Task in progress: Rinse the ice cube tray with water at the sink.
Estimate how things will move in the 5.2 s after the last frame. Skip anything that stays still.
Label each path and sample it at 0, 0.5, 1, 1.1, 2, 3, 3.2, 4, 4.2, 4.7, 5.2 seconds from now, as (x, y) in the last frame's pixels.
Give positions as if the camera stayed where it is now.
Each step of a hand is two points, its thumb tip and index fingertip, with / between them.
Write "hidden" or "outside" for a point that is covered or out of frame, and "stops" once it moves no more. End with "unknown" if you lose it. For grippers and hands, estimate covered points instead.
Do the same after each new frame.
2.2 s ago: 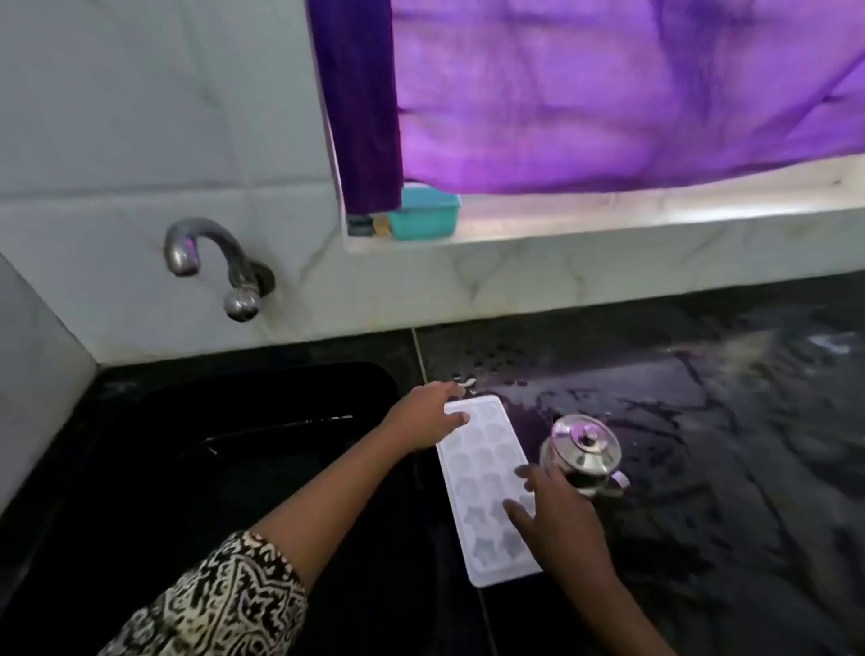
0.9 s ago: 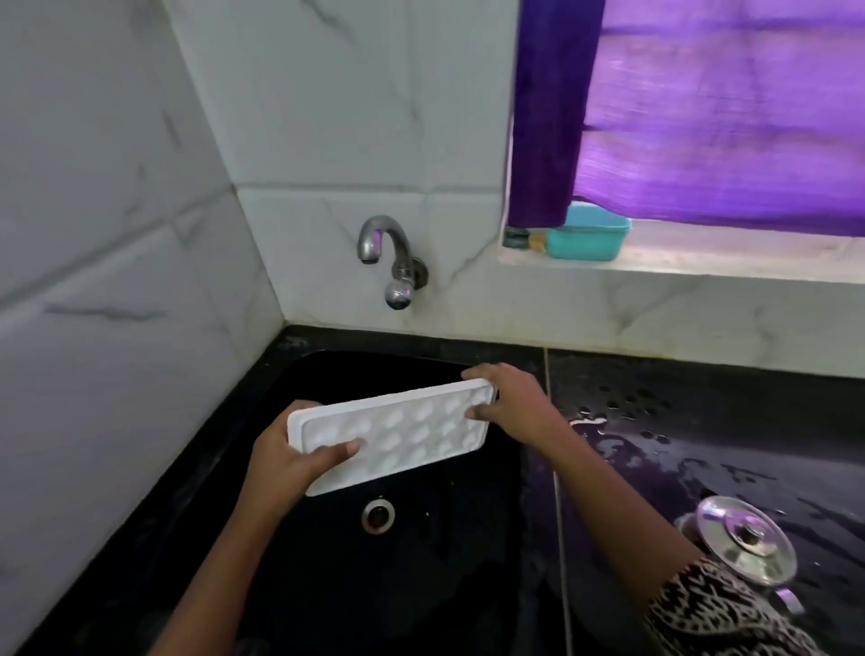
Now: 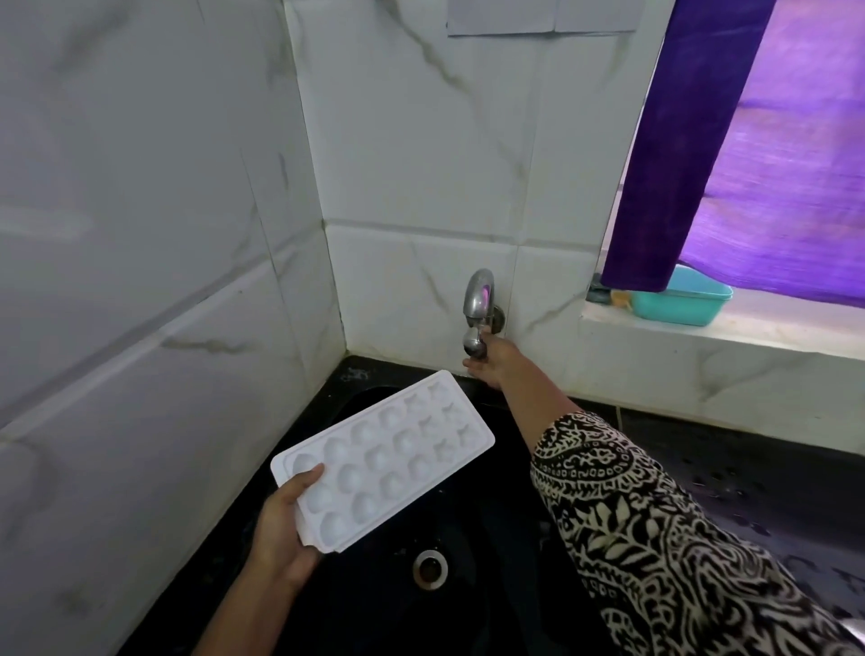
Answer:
white ice cube tray: (385, 459) (387, 451) (379, 458) (375, 459) (407, 452) (409, 450) (406, 450) (401, 452) (402, 453) (393, 439) (396, 432)
left hand: (330, 469)/(353, 463) (323, 442)/(349, 441) (304, 444)/(341, 444) (292, 439)/(338, 441) (307, 420)/(371, 420) (309, 416)/(372, 418) (305, 415)/(368, 418) (299, 420)/(363, 422) (297, 420)/(359, 420) (295, 421)/(347, 414) (294, 412)/(350, 404)
right hand: (477, 328)/(472, 341) (471, 329)/(476, 340) (481, 325)/(488, 347) (497, 341)/(501, 352) (454, 408)/(460, 393) (452, 417)/(461, 397) (450, 417)/(460, 398) (444, 417)/(452, 397) (447, 419)/(458, 399) (453, 420)/(461, 405) (446, 418)/(454, 393)

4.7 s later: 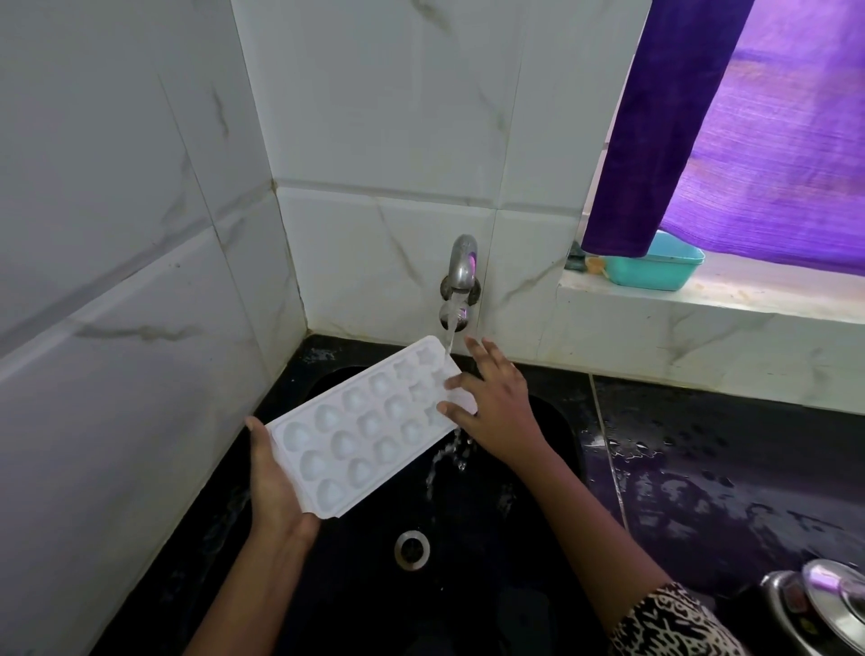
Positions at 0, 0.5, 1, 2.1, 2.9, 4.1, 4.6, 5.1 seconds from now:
left hand: (260, 415)/(321, 403) (258, 405)/(323, 391) (266, 404)/(334, 392) (274, 396)/(347, 387) (254, 415)/(324, 399) (256, 422)/(314, 403) (258, 428)/(320, 407) (252, 435)/(309, 414)
right hand: (437, 401)/(444, 384) (430, 399)/(435, 371) (436, 401)/(440, 379) (437, 398)/(442, 373) (438, 395)/(436, 362) (425, 411)/(439, 391) (425, 413)/(436, 392) (420, 420)/(432, 387)

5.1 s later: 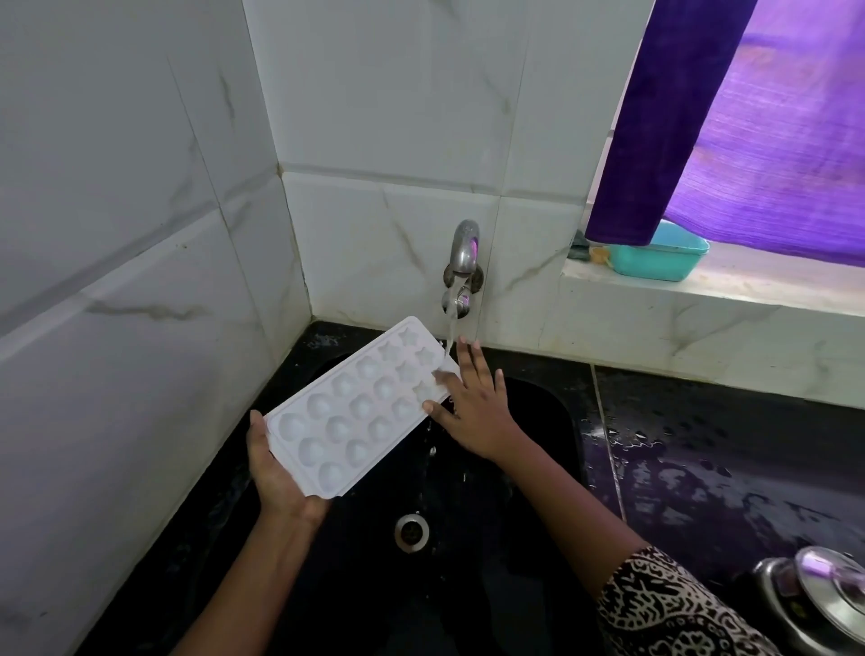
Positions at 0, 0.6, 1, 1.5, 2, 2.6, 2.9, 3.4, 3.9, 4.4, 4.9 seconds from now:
white ice cube tray: (366, 407) (370, 408) (398, 412) (405, 412) (410, 411) (411, 414) (410, 411) (412, 418) (411, 421) (404, 416) (394, 405)
left hand: (256, 412)/(311, 393) (259, 396)/(319, 383) (303, 392)/(365, 383) (315, 390)/(379, 383) (322, 385)/(386, 381) (322, 386)/(387, 386) (323, 384)/(388, 383) (325, 396)/(384, 391) (326, 403)/(386, 395) (327, 403)/(380, 394) (316, 405)/(365, 394)
right hand: (420, 403)/(433, 372) (431, 409)/(433, 383) (459, 369)/(467, 340) (426, 384)/(434, 360) (429, 385)/(439, 361) (428, 391)/(438, 370) (425, 389)/(434, 366) (428, 393)/(435, 372) (426, 398)/(435, 378) (452, 386)/(448, 368) (427, 399)/(428, 375)

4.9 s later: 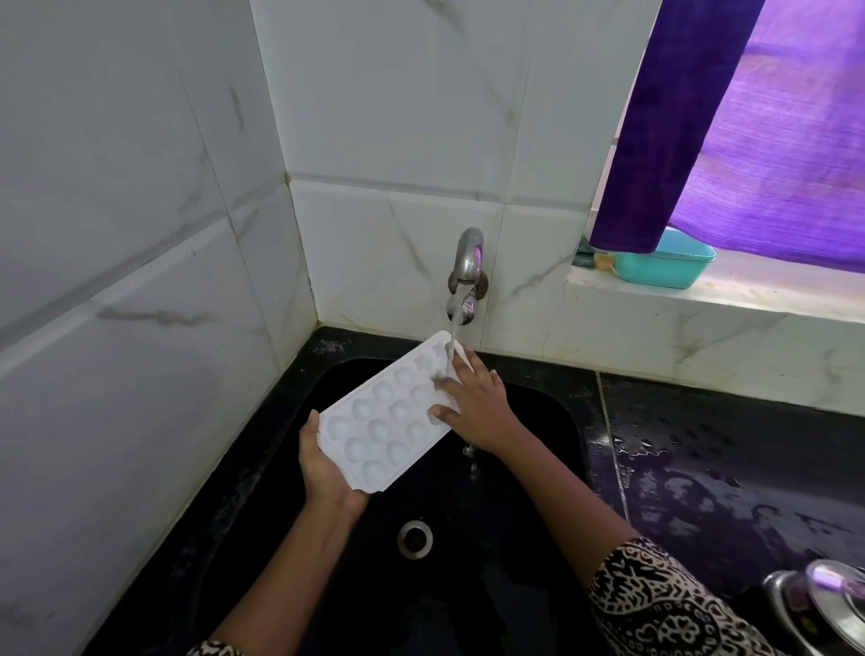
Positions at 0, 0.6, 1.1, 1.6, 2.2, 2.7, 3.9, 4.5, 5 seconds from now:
right hand: (431, 405)/(432, 382) (438, 416)/(443, 394) (433, 415)/(437, 390) (434, 415)/(437, 396) (434, 415)/(438, 395) (431, 413)/(431, 392) (431, 409)/(437, 397) stops

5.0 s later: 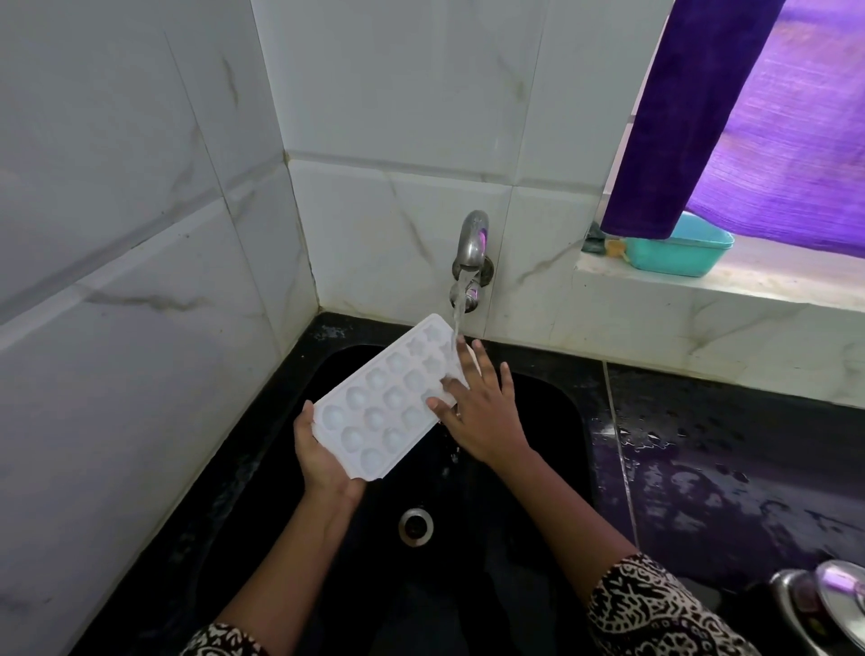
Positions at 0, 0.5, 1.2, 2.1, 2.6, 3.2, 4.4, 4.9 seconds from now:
white ice cube tray: (395, 396) (400, 395) (398, 396) (437, 411) (445, 410) (440, 403) (445, 407) (425, 403)
left hand: (315, 398)/(360, 388) (316, 397)/(364, 385) (314, 394)/(361, 385) (354, 399)/(406, 397) (364, 393)/(413, 393) (358, 389)/(408, 386) (365, 391)/(414, 390) (347, 398)/(392, 392)
right hand: (431, 394)/(441, 387) (439, 389)/(446, 382) (442, 402)/(448, 393) (423, 399)/(429, 378) (439, 383)/(442, 376) (430, 382)/(435, 366) (432, 390)/(438, 377) (479, 369)/(475, 367)

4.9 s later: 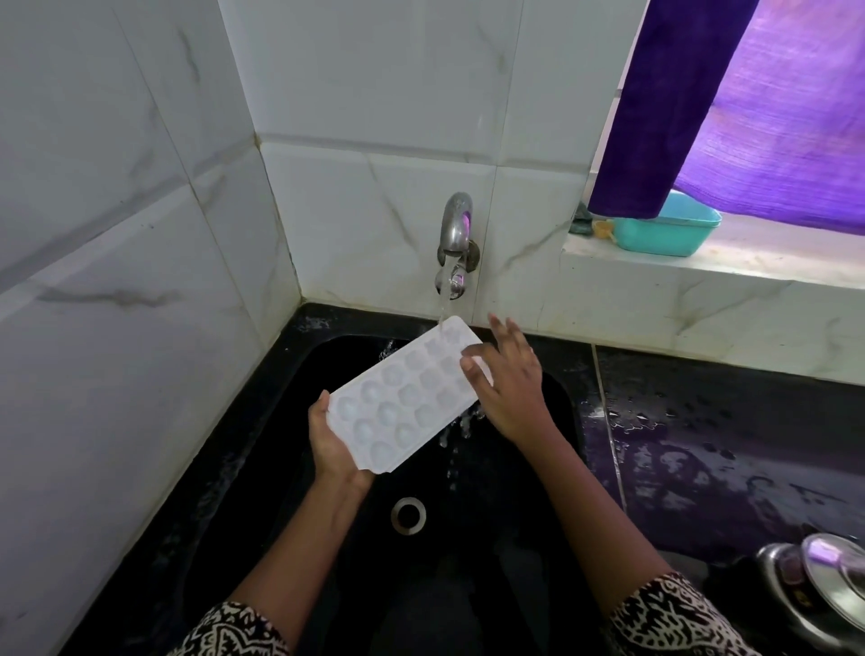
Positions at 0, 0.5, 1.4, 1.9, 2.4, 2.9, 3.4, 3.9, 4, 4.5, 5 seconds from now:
white ice cube tray: (412, 394) (425, 387) (418, 387) (420, 384) (419, 380) (409, 379) (404, 378) (404, 384) (406, 391) (400, 396) (401, 408)
left hand: (332, 391)/(379, 383) (339, 381)/(389, 372) (334, 382)/(384, 374) (334, 377)/(383, 369) (333, 377)/(382, 369) (326, 382)/(376, 367) (320, 381)/(367, 367) (321, 385)/(370, 372) (322, 391)/(368, 378) (314, 398)/(361, 383) (317, 409)/(366, 395)
right hand: (467, 357)/(463, 355) (425, 382)/(435, 374) (425, 375)/(432, 377) (428, 380)/(430, 373) (417, 388)/(423, 368) (438, 388)/(440, 382) (430, 388)/(433, 384) (425, 399)/(427, 390) (432, 394)/(438, 395) (422, 410)/(426, 403) (425, 424)/(427, 406)

